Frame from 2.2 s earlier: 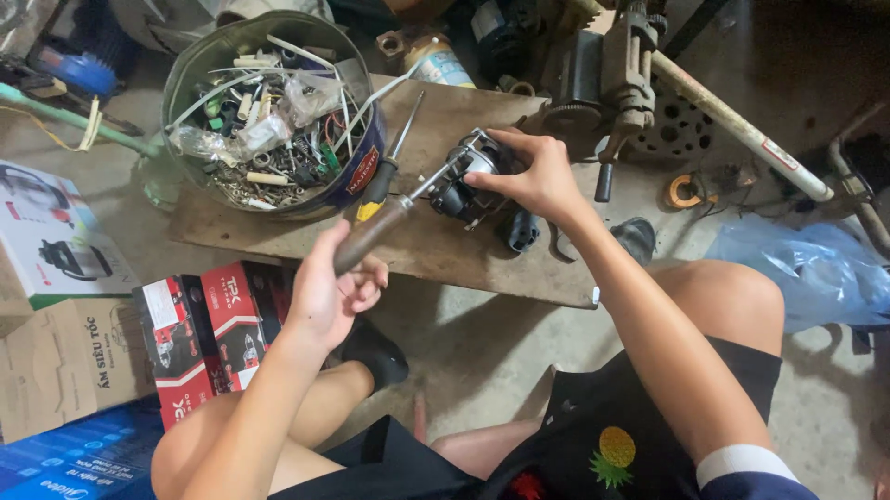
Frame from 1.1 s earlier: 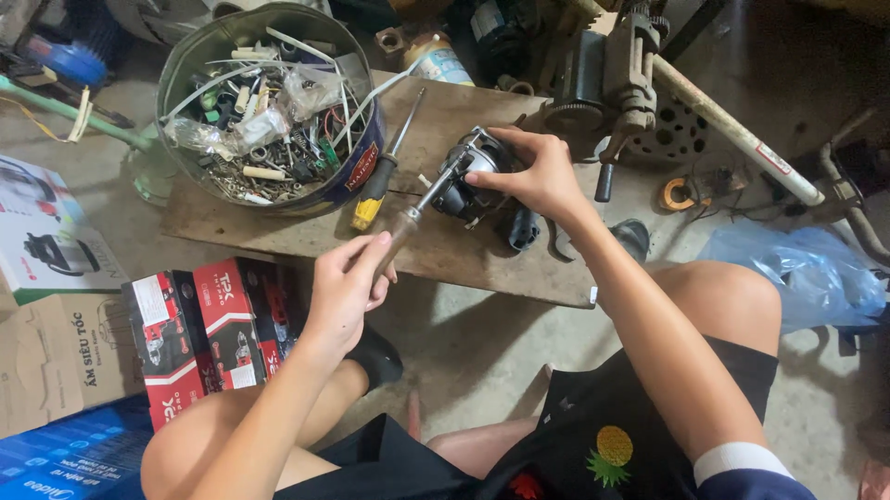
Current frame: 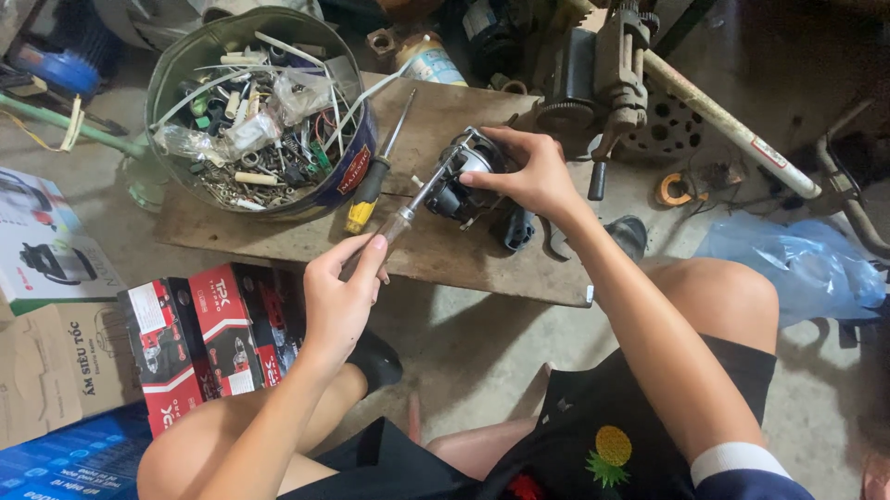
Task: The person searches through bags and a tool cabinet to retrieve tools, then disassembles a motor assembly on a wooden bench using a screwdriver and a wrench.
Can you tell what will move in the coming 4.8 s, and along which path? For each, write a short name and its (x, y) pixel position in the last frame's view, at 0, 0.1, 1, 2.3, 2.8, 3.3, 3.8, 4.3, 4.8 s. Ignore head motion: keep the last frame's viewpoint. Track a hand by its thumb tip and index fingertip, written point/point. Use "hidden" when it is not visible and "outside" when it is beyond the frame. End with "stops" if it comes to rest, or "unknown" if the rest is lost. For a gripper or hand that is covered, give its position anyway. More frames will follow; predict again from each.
left hand: (380, 243)/(388, 238) (382, 243)/(388, 240) (391, 246)/(397, 241) (385, 246)/(391, 240) (382, 239)/(374, 224) (382, 243)/(369, 232) (367, 240)/(370, 239) (377, 237)/(354, 213) (359, 240)/(351, 223)

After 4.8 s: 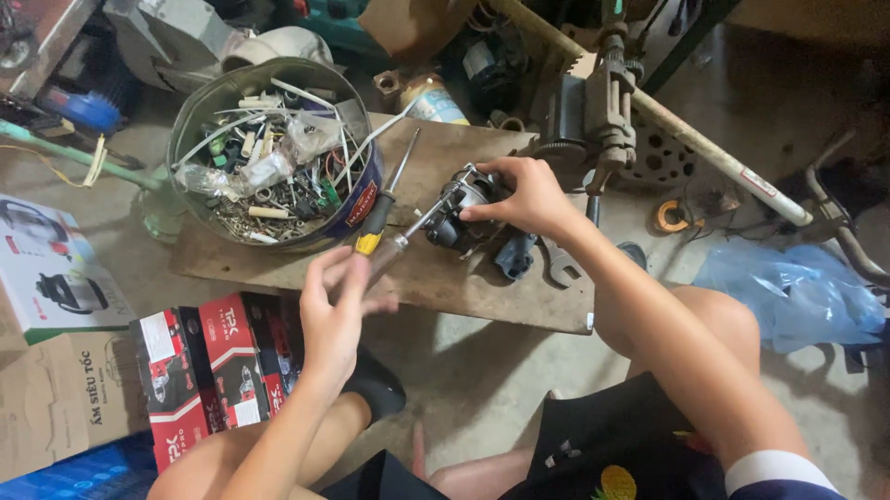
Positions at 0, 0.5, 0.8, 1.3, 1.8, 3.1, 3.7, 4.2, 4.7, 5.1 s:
left hand: (364, 272)/(357, 255) (372, 275)/(352, 258) (379, 283)/(352, 260) (386, 291)/(369, 260) (379, 275)/(373, 273) (365, 266)/(381, 259) (374, 282)/(398, 249) (360, 262)/(377, 255) (391, 293)/(398, 251) (388, 275)/(375, 261)

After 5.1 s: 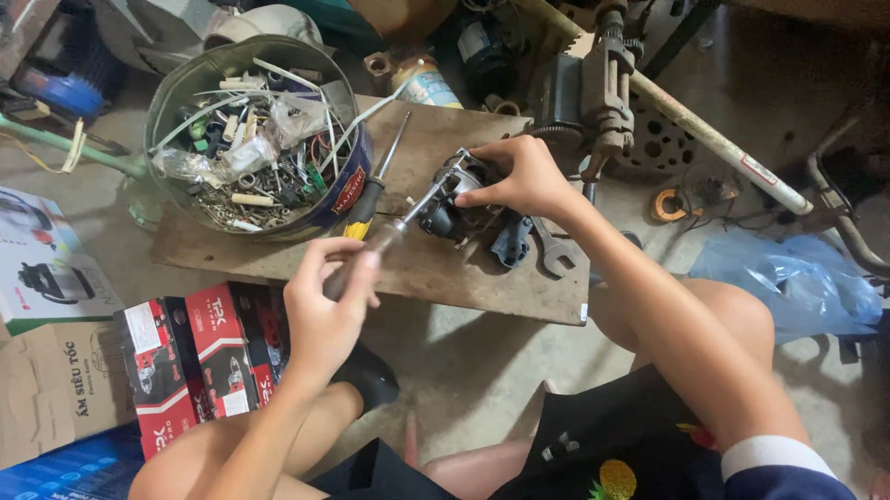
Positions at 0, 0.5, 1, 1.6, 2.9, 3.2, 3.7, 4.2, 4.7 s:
wooden-handled screwdriver: (395, 228) (397, 235) (386, 229) (407, 242) (401, 238) (405, 237) (391, 231) (402, 232) (390, 227)
left hand: (375, 264)/(361, 250) (380, 271)/(374, 250) (365, 269)/(338, 217) (372, 266)/(383, 269) (375, 258)/(382, 263) (389, 280)/(393, 258) (376, 256)/(358, 249) (380, 268)/(385, 255) (368, 269)/(350, 243)

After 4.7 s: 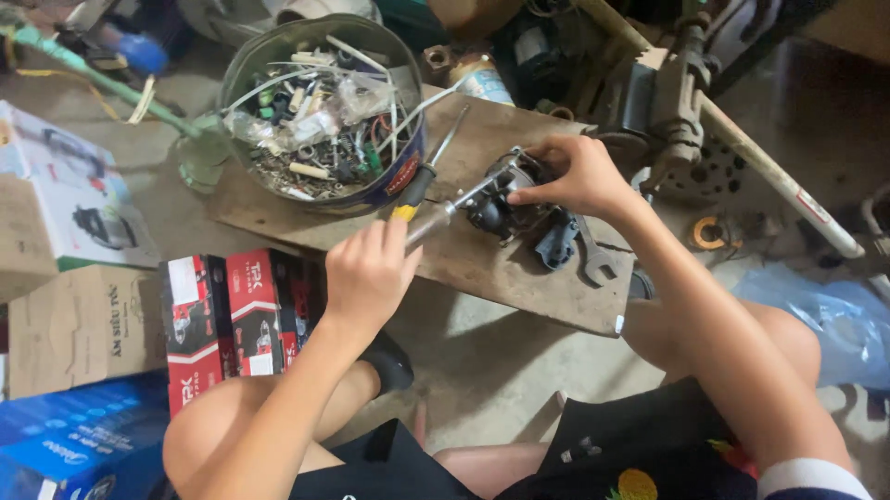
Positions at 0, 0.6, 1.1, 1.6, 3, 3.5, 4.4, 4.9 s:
wooden-handled screwdriver: (445, 211) (449, 218) (446, 216) (442, 215) (442, 211) (455, 222) (449, 261) (451, 257)
left hand: (417, 249)/(406, 220) (423, 238)/(434, 247) (409, 247)/(426, 209) (400, 224)/(417, 235) (401, 226)/(415, 237) (411, 263)/(444, 228) (433, 284)/(418, 266) (433, 280)/(420, 266)
right hand: (517, 201)/(533, 153) (520, 200)/(535, 153) (517, 204)/(534, 153) (518, 201)/(533, 154) (522, 179)/(535, 152) (517, 181)/(530, 152) (524, 232)/(541, 165) (528, 226)/(539, 165)

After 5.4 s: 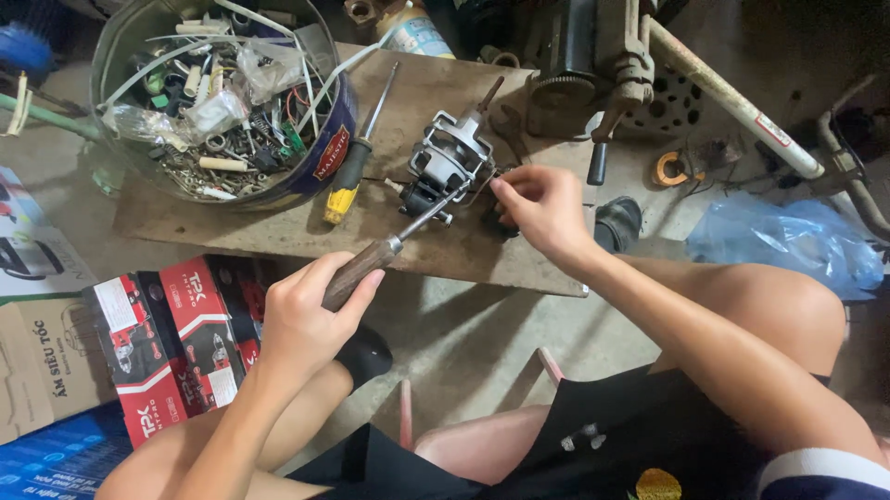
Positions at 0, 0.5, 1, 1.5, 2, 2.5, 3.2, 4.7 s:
wooden-handled screwdriver: (391, 246) (388, 246) (390, 251) (395, 247) (398, 241) (403, 239) (411, 242) (387, 209)
silver and black motor assembly: (448, 164) (447, 164) (446, 163) (446, 160) (446, 159) (450, 158) (452, 157) (434, 125)
left hand: (376, 275)/(356, 259) (372, 273)/(353, 259) (377, 277)/(357, 265) (381, 276)/(362, 264) (385, 272)/(364, 259) (390, 269)/(372, 256) (375, 264)/(385, 277) (364, 244)/(353, 225)
right hand: (496, 182)/(501, 181) (495, 171)/(492, 174) (482, 170)/(479, 176) (485, 169)/(482, 174) (487, 167)/(483, 172) (489, 164)/(484, 172) (486, 190)/(511, 148) (453, 153)/(478, 121)

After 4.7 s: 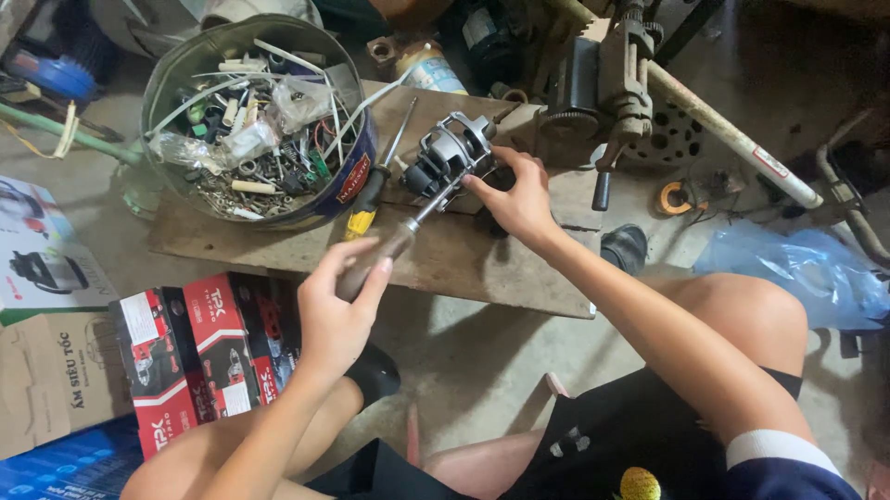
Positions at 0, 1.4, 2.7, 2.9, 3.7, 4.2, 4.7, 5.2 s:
left hand: (384, 263)/(375, 245) (355, 242)/(368, 234) (377, 252)/(373, 241) (388, 263)/(381, 247) (393, 271)/(386, 253) (394, 269)/(387, 239) (397, 263)/(371, 229) (379, 256)/(368, 230)

